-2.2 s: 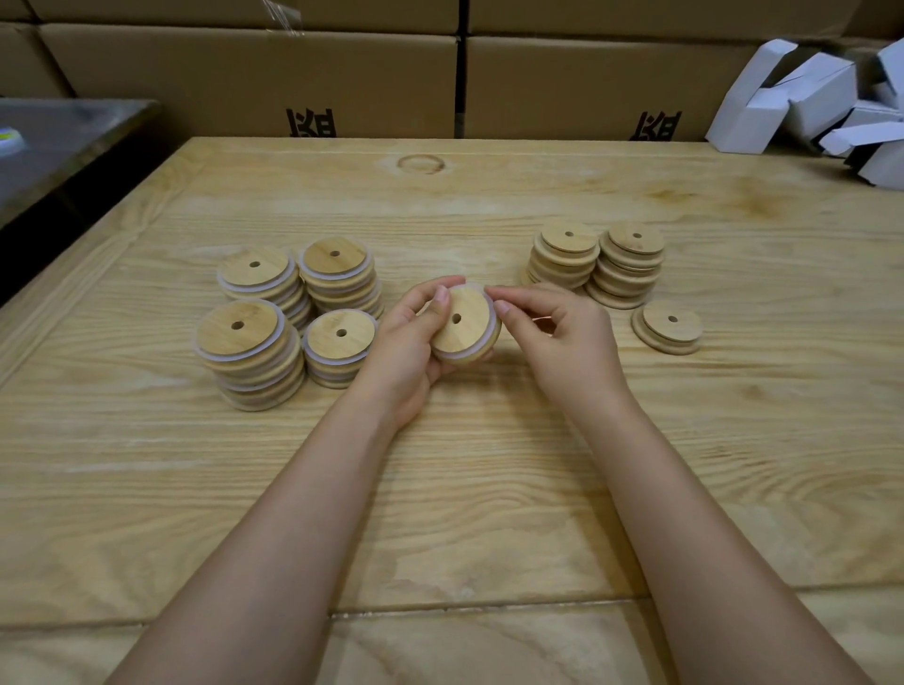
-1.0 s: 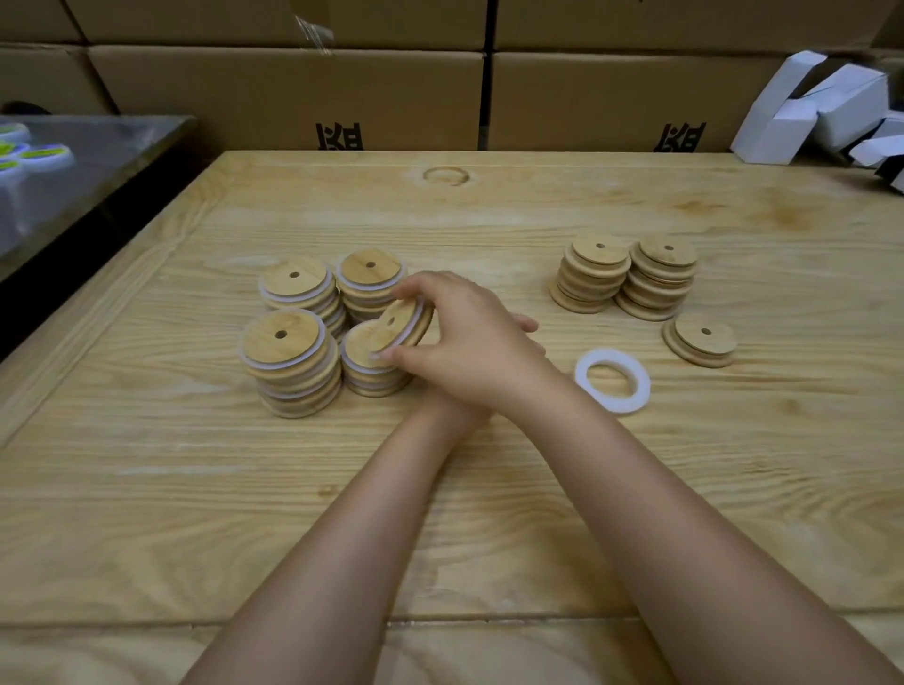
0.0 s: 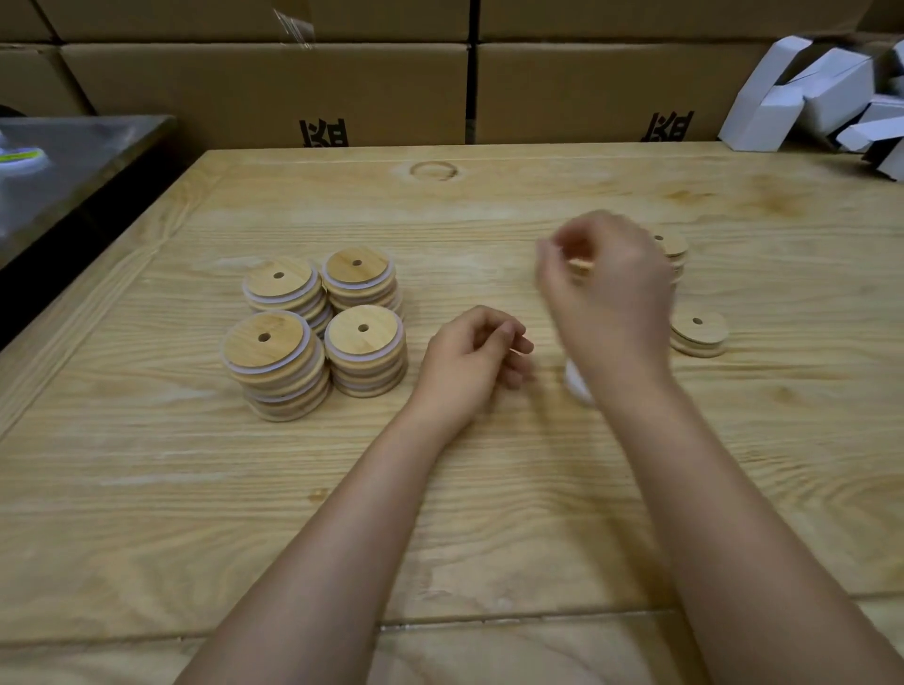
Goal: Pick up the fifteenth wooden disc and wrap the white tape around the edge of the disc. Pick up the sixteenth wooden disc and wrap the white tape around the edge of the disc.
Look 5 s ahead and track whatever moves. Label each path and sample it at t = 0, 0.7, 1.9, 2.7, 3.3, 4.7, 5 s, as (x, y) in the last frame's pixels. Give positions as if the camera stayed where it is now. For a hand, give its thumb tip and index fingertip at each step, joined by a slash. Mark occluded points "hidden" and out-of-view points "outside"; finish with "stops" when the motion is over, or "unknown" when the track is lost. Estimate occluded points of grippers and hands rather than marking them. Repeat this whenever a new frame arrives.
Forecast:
wooden disc with hole: (698, 329) (694, 309) (508, 331) (519, 335) (526, 340) (522, 330) (526, 332)
white tape ring: (579, 380) (579, 380) (607, 370) (538, 337) stops
left hand: (506, 328)/(522, 335) (499, 322)/(517, 331) (491, 309)/(501, 289) (494, 310)/(521, 295) (503, 315)/(501, 318) (491, 312)/(487, 318) (507, 312)/(510, 288)
right hand: (548, 235)/(554, 241) (672, 298)/(717, 296) (623, 339)/(605, 318) (539, 307)/(544, 306) (542, 305)/(545, 305) (549, 306)/(547, 302) (551, 303)/(550, 298)

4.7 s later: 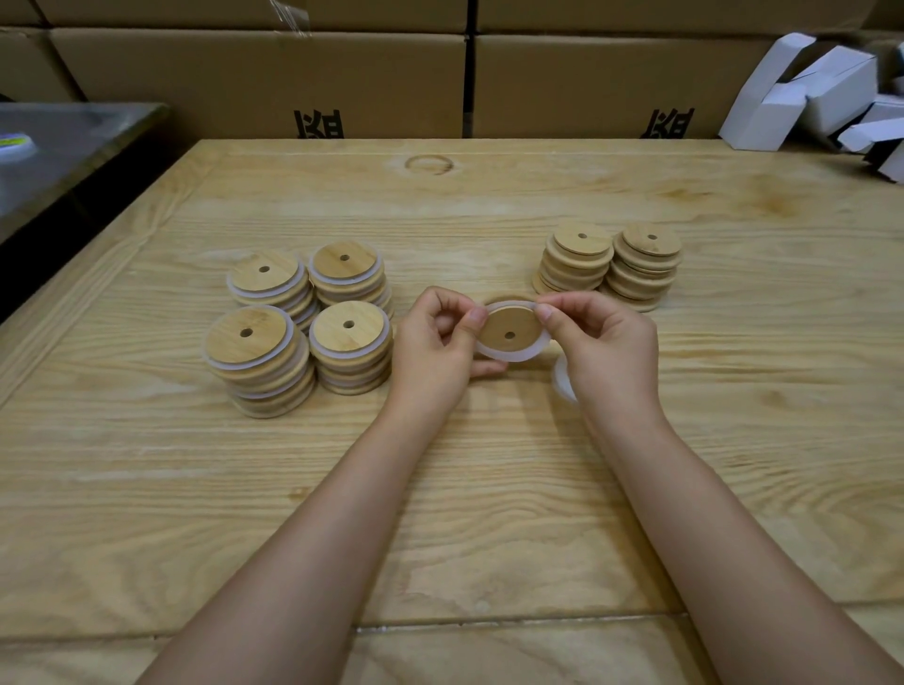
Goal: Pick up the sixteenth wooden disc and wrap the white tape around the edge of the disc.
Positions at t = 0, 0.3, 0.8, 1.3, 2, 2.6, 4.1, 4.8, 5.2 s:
wooden disc with hole: (508, 329) (512, 331) (488, 320) (491, 320) (498, 326) (492, 324) (485, 322) (479, 315) (473, 311)
white tape ring: (511, 332) (513, 332) (490, 314) (495, 316) (502, 327) (497, 327) (491, 322) (485, 315) (480, 312)
left hand: (479, 310)/(474, 316) (495, 310)/(499, 286) (462, 292)/(475, 279) (466, 297)/(478, 286) (486, 304)/(498, 289) (472, 297)/(488, 291) (461, 292)/(471, 291) (453, 287)/(470, 290) (444, 286)/(461, 290)
right hand: (538, 305)/(535, 301) (540, 302)/(538, 297) (516, 308)/(528, 316) (527, 312)/(529, 319) (528, 309)/(526, 307) (524, 309)/(521, 307) (522, 308)/(520, 318) (509, 314)/(519, 324) (508, 319)/(514, 334)

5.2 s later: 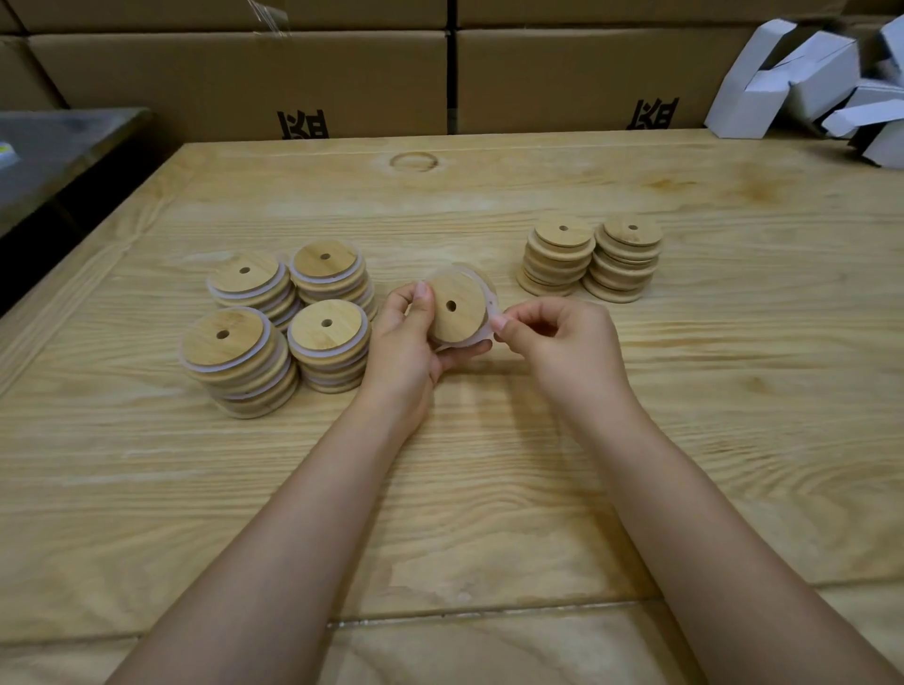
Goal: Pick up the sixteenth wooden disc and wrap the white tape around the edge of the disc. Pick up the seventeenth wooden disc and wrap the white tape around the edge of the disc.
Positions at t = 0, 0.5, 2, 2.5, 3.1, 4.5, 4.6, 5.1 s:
wooden disc with hole: (455, 306) (466, 308) (354, 288) (316, 311) stops
wooden disc with hole: (562, 233) (562, 233) (562, 233) (562, 233) (546, 237) (450, 301) (445, 301) (457, 307)
white tape ring: (460, 306) (469, 309) (354, 291) (316, 316) stops
left hand: (424, 282)/(442, 286) (442, 285)/(450, 282) unknown
right hand: (488, 312)/(493, 327) (495, 305)/(506, 316) (327, 320)/(345, 229) (294, 333)/(303, 286) (519, 237)/(531, 213) (472, 333)/(468, 319) (503, 323)/(491, 313) (586, 335)/(565, 326)

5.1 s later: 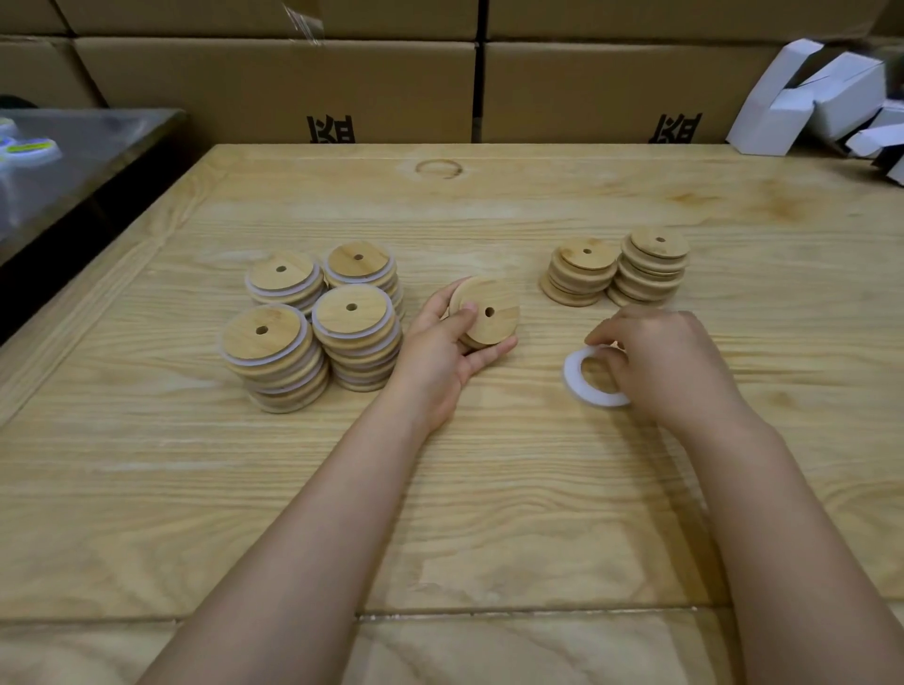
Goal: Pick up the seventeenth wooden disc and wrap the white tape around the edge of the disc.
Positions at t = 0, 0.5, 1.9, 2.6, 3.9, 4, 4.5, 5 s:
wooden disc with hole: (484, 312) (487, 312) (521, 337) (516, 335) (552, 300) (550, 300) (553, 306) (560, 308)
white tape ring: (599, 374) (594, 356) (528, 334) (523, 332) (558, 293) (559, 293) (562, 300) (566, 303)
left hand: (478, 308)/(484, 280) (482, 307)/(486, 280) (500, 313)/(496, 313) (490, 308)/(490, 314) (512, 314)/(514, 323) (509, 308)/(512, 315) (512, 321)/(508, 322) (519, 330)/(520, 331)
right hand: (612, 345)/(591, 335) (613, 326)/(613, 327) (547, 310)/(545, 306) (543, 312)/(543, 310) (579, 286)/(589, 283) stops

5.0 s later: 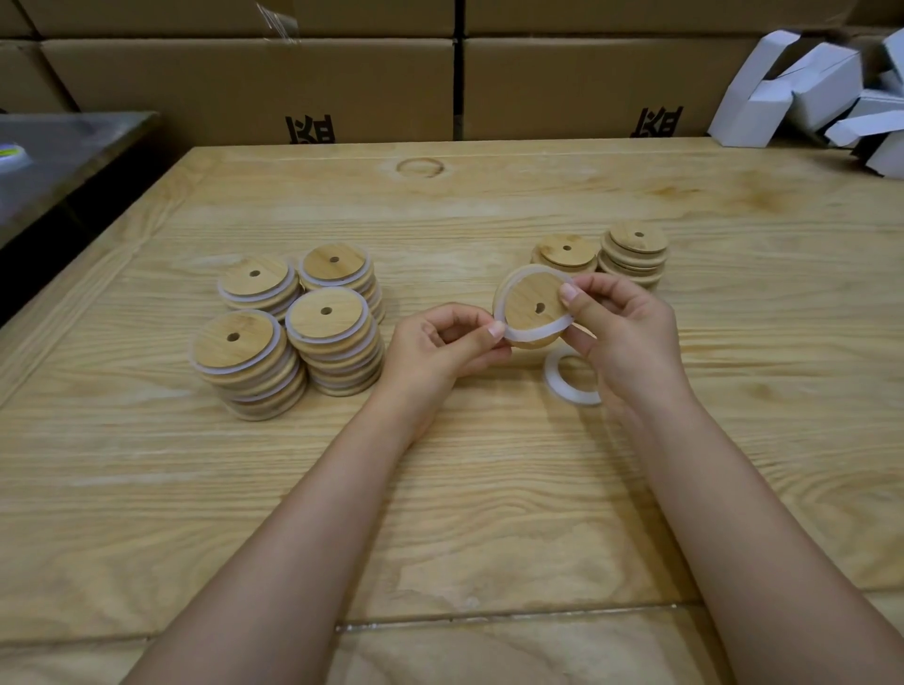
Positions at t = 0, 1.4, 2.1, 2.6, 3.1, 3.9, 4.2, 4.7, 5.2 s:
wooden disc with hole: (537, 306) (479, 311) (488, 329) (480, 326) (478, 323) (481, 331) (467, 318) stops
white tape ring: (534, 302) (480, 318) (492, 335) (485, 329) (482, 326) (484, 331) (468, 318) (470, 319) (473, 325)
left hand: (497, 330)/(498, 330) (471, 306)/(470, 294) (489, 301)/(499, 300) (462, 294)/(477, 290) (452, 291)/(469, 291) (484, 300)/(486, 298) (464, 293)/(454, 284) (454, 292)/(457, 289) (456, 297)/(474, 279)
right hand: (558, 289)/(564, 284) (512, 305)/(515, 306) (512, 313)/(516, 311) (509, 306)/(511, 307) (506, 307)/(513, 316) (513, 302)/(518, 306) (497, 321)/(501, 332) (498, 318)/(507, 333) (501, 310)/(499, 296)

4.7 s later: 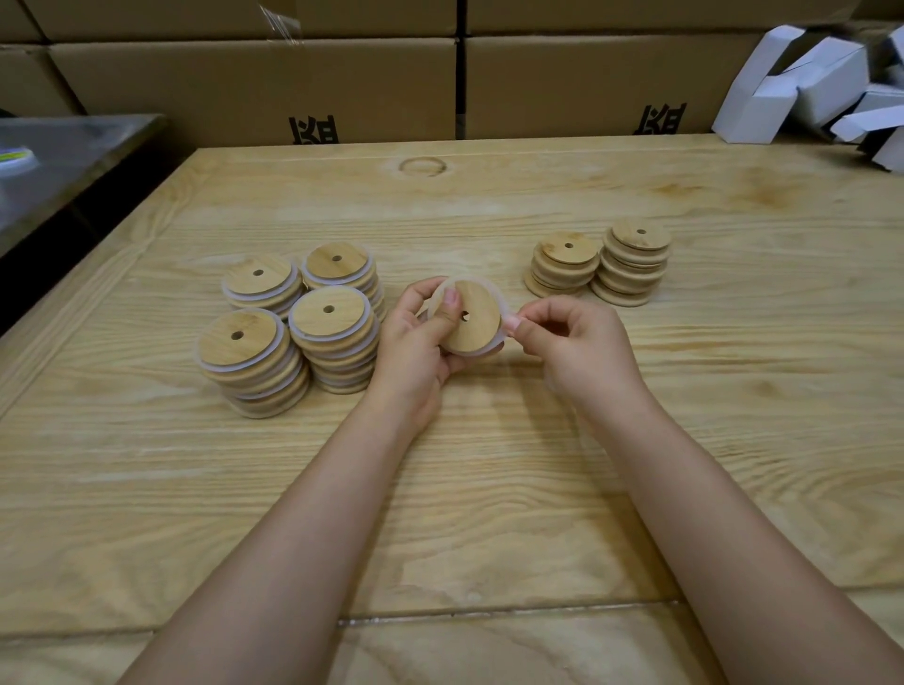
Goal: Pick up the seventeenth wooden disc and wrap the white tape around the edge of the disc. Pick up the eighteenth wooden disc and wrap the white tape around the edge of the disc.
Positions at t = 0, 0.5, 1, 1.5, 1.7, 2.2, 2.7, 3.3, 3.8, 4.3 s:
wooden disc with hole: (468, 316) (472, 319) (486, 323) (487, 269) (440, 282) (413, 296) stops
wooden disc with hole: (569, 249) (569, 249) (569, 249) (569, 249) (569, 249) (569, 249) (545, 257) (518, 266) (460, 299) (482, 315)
white tape ring: (470, 316) (474, 322) (486, 328) (486, 272) (440, 285) (413, 299) stops
left hand: (456, 290)/(458, 287) (458, 295)/(476, 277) (468, 306)/(481, 281) (485, 343)/(494, 332) (512, 359)/(523, 352) (511, 363)/(511, 362) (514, 351)/(527, 341) (472, 297)/(497, 298) (455, 300)/(459, 281) (461, 305)/(462, 283)
right hand: (499, 316)/(508, 331) (503, 308)/(500, 293) (465, 361)/(497, 276) (468, 281)/(498, 240) (419, 293)/(443, 248) (403, 321)/(425, 264) (543, 266)/(570, 230) (554, 297)/(542, 284) (484, 348)/(472, 309) (604, 348)/(584, 341)

